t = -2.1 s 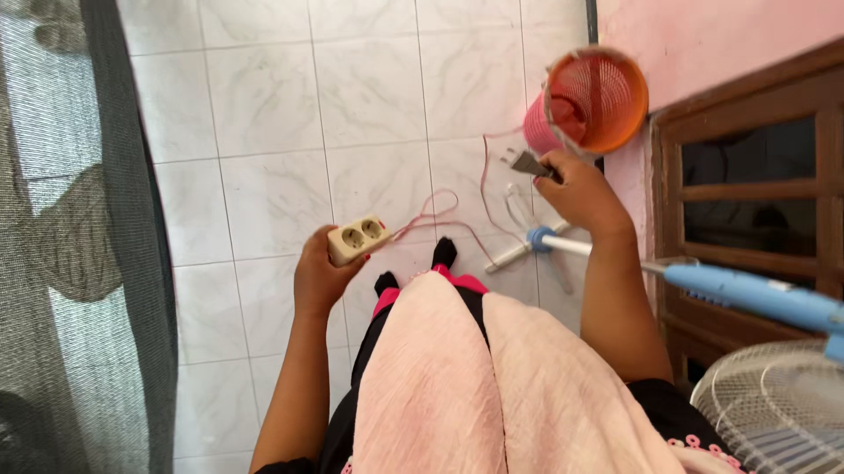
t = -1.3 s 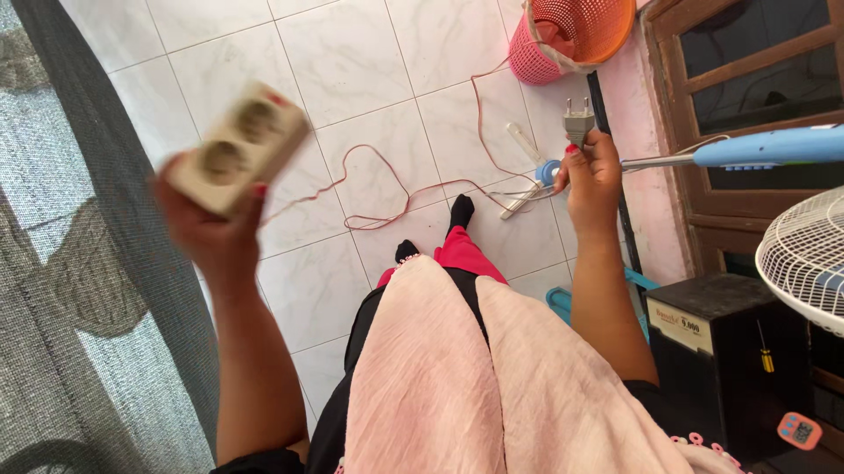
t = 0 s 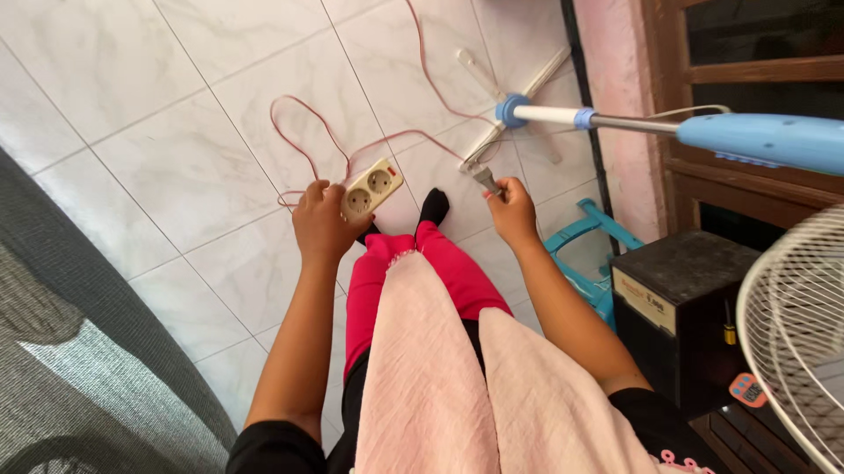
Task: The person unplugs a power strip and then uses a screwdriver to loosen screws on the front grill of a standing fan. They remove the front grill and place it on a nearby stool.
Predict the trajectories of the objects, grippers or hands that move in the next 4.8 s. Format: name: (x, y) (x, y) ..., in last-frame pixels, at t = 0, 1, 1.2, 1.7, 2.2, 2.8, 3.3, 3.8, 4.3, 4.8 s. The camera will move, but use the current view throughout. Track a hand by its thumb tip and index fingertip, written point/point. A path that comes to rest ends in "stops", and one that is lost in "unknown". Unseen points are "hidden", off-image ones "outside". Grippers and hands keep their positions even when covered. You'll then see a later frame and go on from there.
cream power strip: (371, 188) (457, 122) stops
gray fan plug: (483, 176) (522, 94) stops
yellow and black screwdriver: (729, 329) (729, 329) (729, 329) (729, 329) (729, 329) (729, 329) (729, 329) (715, 323) (708, 305) (798, 303)
blue and white standing fan: (772, 165) (772, 165) (772, 165) (772, 165) (772, 165) (772, 165) (772, 165) (772, 165) (772, 165) outside
left hand: (368, 216)/(341, 192) (373, 200)/(348, 184) (372, 183)/(343, 170) (423, 183)/(399, 159) (524, 172)/(517, 129) (600, 270)/(614, 229) (629, 300)/(646, 264) (649, 278)/(663, 240) (698, 187)/(699, 93) outside
right hand: (487, 194)/(492, 188) (421, 143)/(440, 133) (431, 147)/(445, 134) (525, 134)/(538, 119) (578, 237)/(587, 222) (642, 302)/(655, 296) (713, 330)/(761, 327) (696, 334)/(722, 325) (702, 307)/(705, 303) (781, 282)/(772, 289)

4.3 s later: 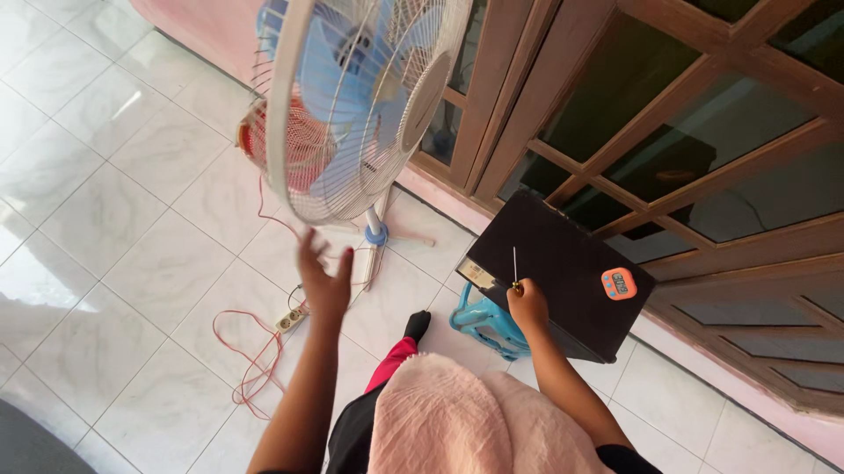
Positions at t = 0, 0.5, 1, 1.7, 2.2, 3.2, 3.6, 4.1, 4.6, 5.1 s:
yellow and black screwdriver: (516, 279) (492, 245) (498, 115) (467, 77) (440, 77) (374, 113) (355, 147) (351, 156) (358, 131) hidden
blue and white standing fan: (359, 92) (358, 72) (289, 66) (316, 89) (308, 91) (310, 81) (314, 81) (298, 86) (299, 92) (322, 108)
left hand: (352, 250)/(307, 227) (349, 186)/(268, 129) (249, 205)/(202, 119) (214, 208)/(167, 129) (177, 176)/(198, 176) (250, 126)/(215, 106) (229, 72)/(220, 47) (212, 96)/(207, 63) (222, 115)/(204, 89) (228, 123)/(211, 99)
right hand: (513, 283)/(517, 279) (489, 243)/(495, 248) (549, 115)/(555, 98) (527, 74)/(527, 52) (521, 90)/(511, 77) (441, 168)/(449, 155) (398, 201)/(395, 193) (396, 215)/(389, 211) (436, 182)/(430, 188) (399, 130)/(396, 126)

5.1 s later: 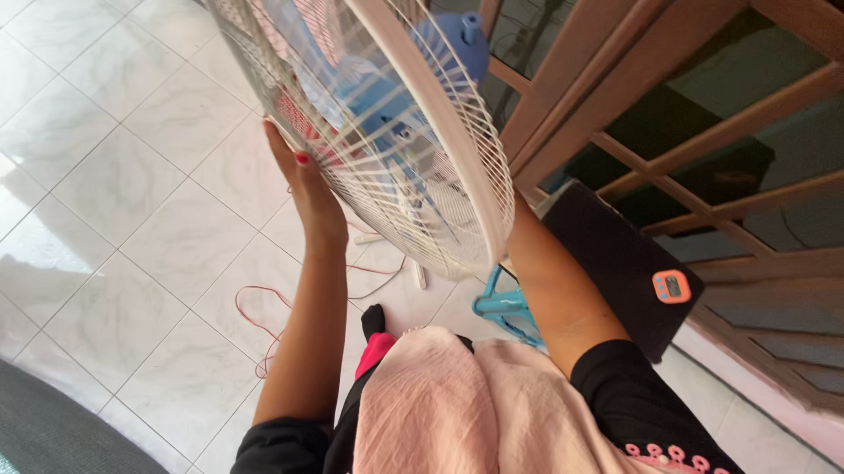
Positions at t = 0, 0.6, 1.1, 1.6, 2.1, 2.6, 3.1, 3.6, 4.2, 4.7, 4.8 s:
yellow and black screwdriver: hidden hidden hidden (494, 151) (500, 164) (465, 166) (468, 155) (470, 162) (472, 157) (468, 148) (467, 150)
blue and white standing fan: (389, 125) (395, 114) (376, 97) (349, 82) (368, 123) (354, 128) (350, 123) (346, 125) (345, 124) (340, 121) (338, 121)
left hand: (299, 154)/(267, 118) (301, 125)/(278, 90) (293, 127)/(241, 57) (278, 109)/(231, 37) outside (354, 71)/outside (354, 70)/outside (352, 75)/outside (347, 68)/outside (343, 66)/outside (342, 64)/outside
right hand: (450, 133)/(445, 129) (423, 149)/(421, 143) (450, 164)/(452, 156) (500, 171)/(496, 147) (490, 180)/(507, 137) (464, 183)/(480, 140) (461, 170)/(485, 124) (469, 173)/(489, 131) (465, 171)/(485, 129) (460, 174)/(504, 153) (460, 172)/(498, 159)

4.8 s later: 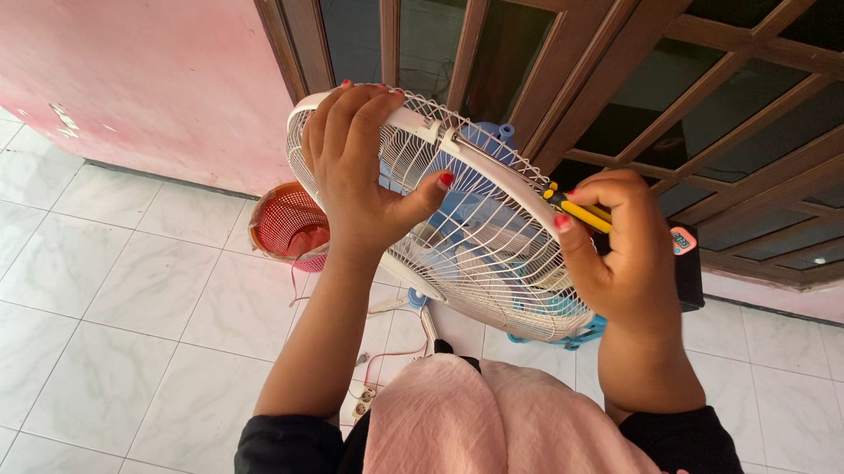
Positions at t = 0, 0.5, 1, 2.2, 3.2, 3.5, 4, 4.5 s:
yellow and black screwdriver: (555, 198) (555, 193) (553, 195) (560, 190) (557, 189) (561, 189) (563, 181) (561, 179)
right hand: (558, 216)/(584, 196) (566, 200)/(576, 185) (559, 213)/(589, 191) (586, 206)/(583, 194) (573, 216)/(564, 186) (599, 209)/(583, 169) (581, 203)/(584, 187) (572, 195)/(585, 176)

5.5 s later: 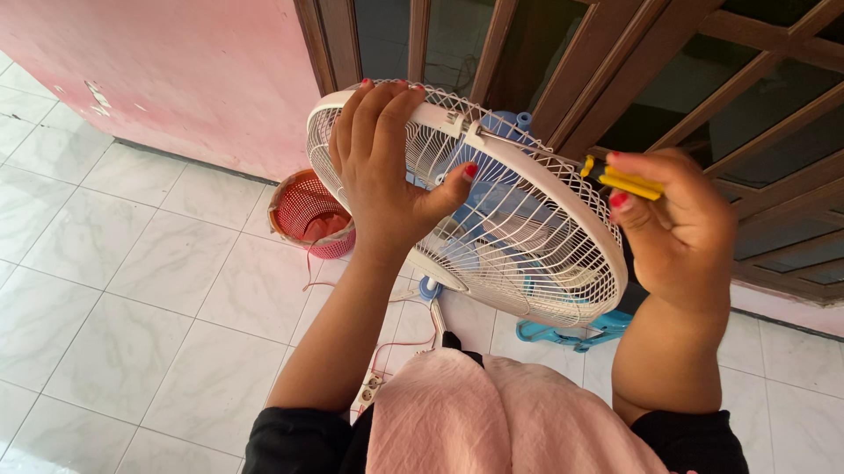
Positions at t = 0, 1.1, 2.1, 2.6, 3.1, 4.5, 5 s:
yellow and black screwdriver: (593, 169) (587, 176) (594, 174) (588, 177) (581, 174) (583, 145) (558, 129)
blue and white standing fan: (467, 205) (465, 203) (465, 206) (464, 205) (464, 198) (499, 189) (505, 181)
left hand: (471, 162)/(420, 97) (468, 162)/(415, 101) (469, 164)/(415, 97) (466, 165)/(412, 96) (467, 161)/(409, 90) (457, 140)/(404, 86) (490, 157)/(405, 110)
right hand: (617, 197)/(615, 166) (622, 211)/(607, 171) (668, 206)/(640, 181) (660, 195)/(620, 205) (609, 198)/(621, 167) (610, 177)/(614, 157) (599, 171)/(599, 114)

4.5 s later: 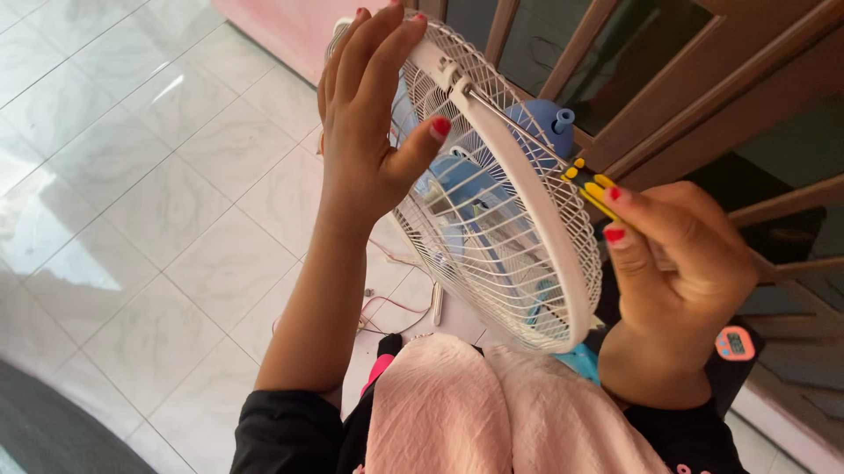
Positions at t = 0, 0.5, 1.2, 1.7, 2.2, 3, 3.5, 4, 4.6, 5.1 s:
yellow and black screwdriver: (580, 176) (548, 146) (528, 143) (533, 138) (526, 157) (540, 143) (543, 143) (547, 135) (533, 152) (549, 136)
blue and white standing fan: (475, 191) (488, 186) (472, 175) (476, 168) stops
left hand: (443, 120)/(410, 41) (479, 153)/(401, 69) (463, 151)/(386, 70) (467, 152)/(391, 66) (470, 155)/(396, 69) stops
right hand: (595, 224)/(608, 203) (577, 211)/(605, 145) (547, 197)/(561, 160) (553, 201)/(558, 169) (538, 227)/(545, 180) (564, 197)/(595, 161) (563, 198)/(569, 169) (565, 188)/(554, 180) (539, 210)/(565, 169) (569, 181)/(574, 154)

